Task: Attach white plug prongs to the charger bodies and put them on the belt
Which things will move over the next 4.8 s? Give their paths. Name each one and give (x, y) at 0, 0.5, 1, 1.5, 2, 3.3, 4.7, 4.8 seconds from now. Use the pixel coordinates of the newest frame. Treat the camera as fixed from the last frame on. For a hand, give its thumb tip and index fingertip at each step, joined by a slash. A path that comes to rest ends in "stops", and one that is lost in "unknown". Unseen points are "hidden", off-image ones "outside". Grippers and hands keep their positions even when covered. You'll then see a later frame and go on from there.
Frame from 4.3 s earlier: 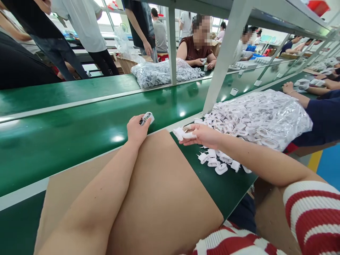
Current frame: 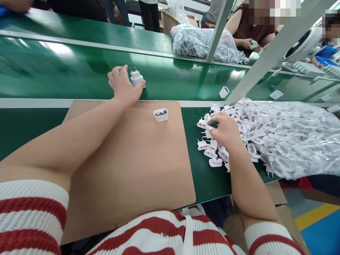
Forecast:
white charger body: (138, 81) (127, 83) (127, 83) (127, 83) (127, 83) (127, 83) hidden hidden
white charger body: (160, 115) (183, 133) (182, 134) (176, 135) (174, 135) (142, 81) (119, 83) (119, 83)
white charger body: (224, 92) (224, 92) (224, 92) (224, 92) (224, 92) (224, 92) (183, 132) (184, 132)
white plug prong cap: (135, 74) (123, 75) (123, 75) (123, 75) hidden hidden hidden hidden
white plug prong cap: (203, 124) (192, 127) (177, 126) (170, 131) (170, 131) (137, 75) (114, 77) (114, 77)
white plug prong cap: hidden hidden hidden hidden hidden (230, 156) (197, 126) (194, 127)
left hand: (147, 84)/(132, 72) (185, 139)/(185, 134) (186, 140)/(185, 138) (186, 140)/(184, 140) (186, 140)/(184, 140) (153, 86)/(137, 78) (185, 136)/(184, 132) (184, 136)/(185, 131)
right hand: (210, 128)/(206, 126) (193, 138)/(196, 116) (189, 131)/(186, 121) (188, 132)/(182, 129) (189, 132)/(183, 130) (230, 152)/(246, 132) (191, 126)/(198, 122) (188, 129)/(196, 127)

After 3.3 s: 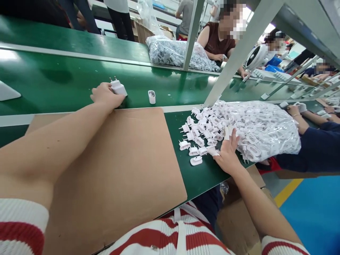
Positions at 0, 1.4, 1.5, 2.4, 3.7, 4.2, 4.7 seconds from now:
white charger body: (152, 97) (167, 133) (167, 133) (163, 135) (164, 136) stops
white plug prong cap: (213, 151) (176, 125) (173, 126) (161, 130) (167, 133) stops
left hand: (134, 94)/(115, 87) (171, 139)/(170, 135) (170, 139)/(170, 135) (170, 138)/(170, 137) (170, 137)/(170, 140) (166, 133)/(168, 139) (166, 133)/(171, 139)
right hand: (213, 148)/(223, 129) (175, 128)/(181, 124) (172, 131)/(179, 129) (169, 131)/(166, 128) (174, 138)/(171, 137) (178, 137)/(172, 138) (178, 138)/(171, 140)

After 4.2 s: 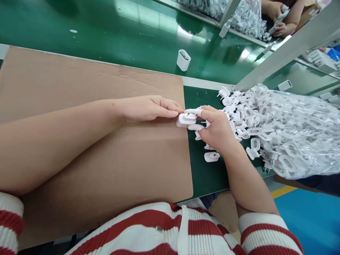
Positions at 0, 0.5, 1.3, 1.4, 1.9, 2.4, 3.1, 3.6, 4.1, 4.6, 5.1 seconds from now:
white charger body: (184, 122) (192, 123) (200, 125) (211, 120) outside hidden hidden hidden hidden hidden hidden
white charger body: (183, 60) (183, 60) (183, 60) (183, 60) (183, 60) (132, 27) (185, 120) (183, 117) (181, 119) (178, 119) (177, 120)
white plug prong cap: (188, 118) (198, 118) (204, 118) (212, 110) outside hidden hidden hidden hidden hidden hidden
white plug prong cap: hidden hidden hidden hidden (220, 127) (249, 113) (201, 112) (201, 116) (191, 115) (180, 115) (178, 117)
left hand: (187, 117)/(185, 124) (186, 117)/(189, 125) (187, 125)/(191, 110) (185, 118)/(185, 109) (97, 23)/(81, 13) (138, 56)/(130, 36) (188, 130)/(186, 118) (191, 128)/(186, 113) (188, 129)/(188, 119) (189, 127)/(181, 124) (187, 127)/(181, 124)
right hand: (197, 124)/(188, 122) (195, 125)/(187, 126) (186, 127)/(186, 112) (192, 130)/(191, 111) (203, 129)/(199, 124) (209, 113)/(204, 101) (200, 118)/(204, 108) (195, 124)/(204, 109) (196, 117)/(194, 108) (189, 116)/(182, 109) (191, 116)/(184, 120)

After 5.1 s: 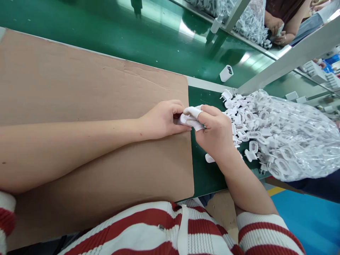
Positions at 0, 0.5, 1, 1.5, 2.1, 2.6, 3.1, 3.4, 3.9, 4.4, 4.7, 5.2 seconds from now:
white charger body: (183, 120) (203, 111) (152, 17) outside stops
white charger body: (226, 73) (226, 73) (226, 73) (222, 62) (238, 69) (205, 129) (185, 124) (184, 124) (182, 125) (195, 130) hidden (269, 153)
white plug prong cap: (186, 118) (212, 104) outside hidden hidden hidden hidden hidden hidden hidden hidden hidden
white plug prong cap: hidden hidden hidden hidden hidden hidden hidden (194, 122) (187, 124) hidden hidden hidden
left hand: (193, 128)/(186, 125) (192, 116)/(186, 108) (144, 41)/(128, 19) (211, 65)/(194, 46) (211, 72)/(207, 62) (191, 138)/(193, 112) (191, 132)/(188, 125) (190, 131)/(186, 126) (190, 131)/(187, 126) (190, 132)/(187, 125) (186, 127)/(190, 129) (191, 129)/(187, 121)
right hand: (197, 118)/(190, 121) (206, 119)/(204, 100) (216, 118)/(208, 109) (223, 104)/(223, 100) (237, 103)/(233, 97) (205, 114)/(206, 107) (192, 122)/(189, 116) (193, 121)/(190, 117) (193, 122)/(189, 118) (196, 122)/(192, 124) (203, 131)/(195, 132) (198, 123)/(197, 103)

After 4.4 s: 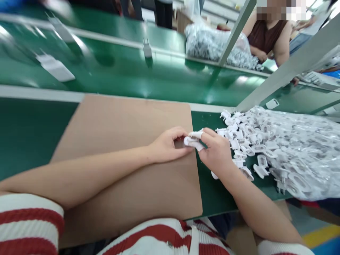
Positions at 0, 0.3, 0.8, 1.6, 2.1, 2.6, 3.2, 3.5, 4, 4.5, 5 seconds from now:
white charger body: (186, 143) (213, 152) (236, 156) (176, 79) (162, 63) stops
white charger body: hidden hidden hidden (333, 101) (333, 101) (333, 101) (333, 101) (333, 101) (200, 92) (232, 156) (188, 153)
white plug prong cap: hidden hidden (264, 158) (175, 73) (165, 49) stops
white plug prong cap: hidden hidden hidden (261, 123) (241, 137) (239, 137) (241, 134) (270, 131) (301, 143) (316, 168) (195, 155)
left hand: (193, 148)/(191, 142) (190, 143)/(194, 145) (194, 145)/(192, 138) (171, 86)/(161, 74) (197, 138)/(204, 124) (196, 137)/(201, 135) (196, 137)/(201, 136) (196, 142)/(203, 133) (196, 99)/(192, 84) (196, 141)/(182, 133) (192, 155)/(190, 147)
right hand: (198, 139)/(195, 141) (206, 146)/(198, 148) (200, 139)/(198, 123) (216, 135)/(213, 130) (209, 138)/(203, 134) (204, 137)/(203, 136) (208, 142)/(206, 141) (213, 134)/(213, 121) (217, 128)/(221, 115) (218, 131)/(214, 123) (192, 144)/(196, 139)

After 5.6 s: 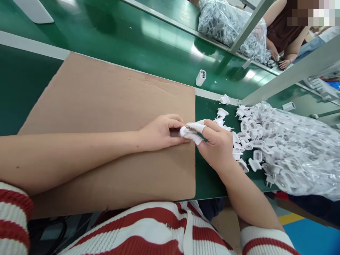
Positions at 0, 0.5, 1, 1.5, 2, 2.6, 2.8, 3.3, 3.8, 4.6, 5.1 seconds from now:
white charger body: (182, 133) (188, 140) hidden (159, 48) (144, 28) (144, 28) (144, 28) (144, 28) (144, 28) (144, 28) hidden
white charger body: (201, 78) (201, 78) (201, 78) (201, 78) (177, 86) (187, 124) (188, 126) (190, 129) stops
white plug prong cap: (184, 131) (193, 139) (214, 136) (157, 40) (138, 13) (138, 13) (138, 13) (138, 13) (138, 13) hidden hidden
white plug prong cap: hidden hidden hidden (210, 123) (219, 124) (217, 116) (214, 117) (210, 123) (194, 125) (196, 123) (193, 125)
left hand: (192, 140)/(189, 137) (192, 141)/(189, 137) (192, 130)/(186, 126) (163, 58)/(149, 45) (186, 91)/(187, 79) (200, 134)/(196, 126) (199, 135)/(196, 124) (195, 140)/(200, 125) (199, 135)/(196, 130) (199, 134)/(192, 132) (199, 134)/(193, 132)
right hand: (190, 129)/(189, 128) (194, 130)/(198, 138) (193, 133)/(194, 113) (211, 128)/(207, 116) (212, 130)/(213, 113) (218, 121)/(213, 112) (220, 118)/(212, 113) (208, 128)/(211, 117) (201, 127)/(195, 122) (204, 124)/(197, 119) (203, 125)/(197, 126)

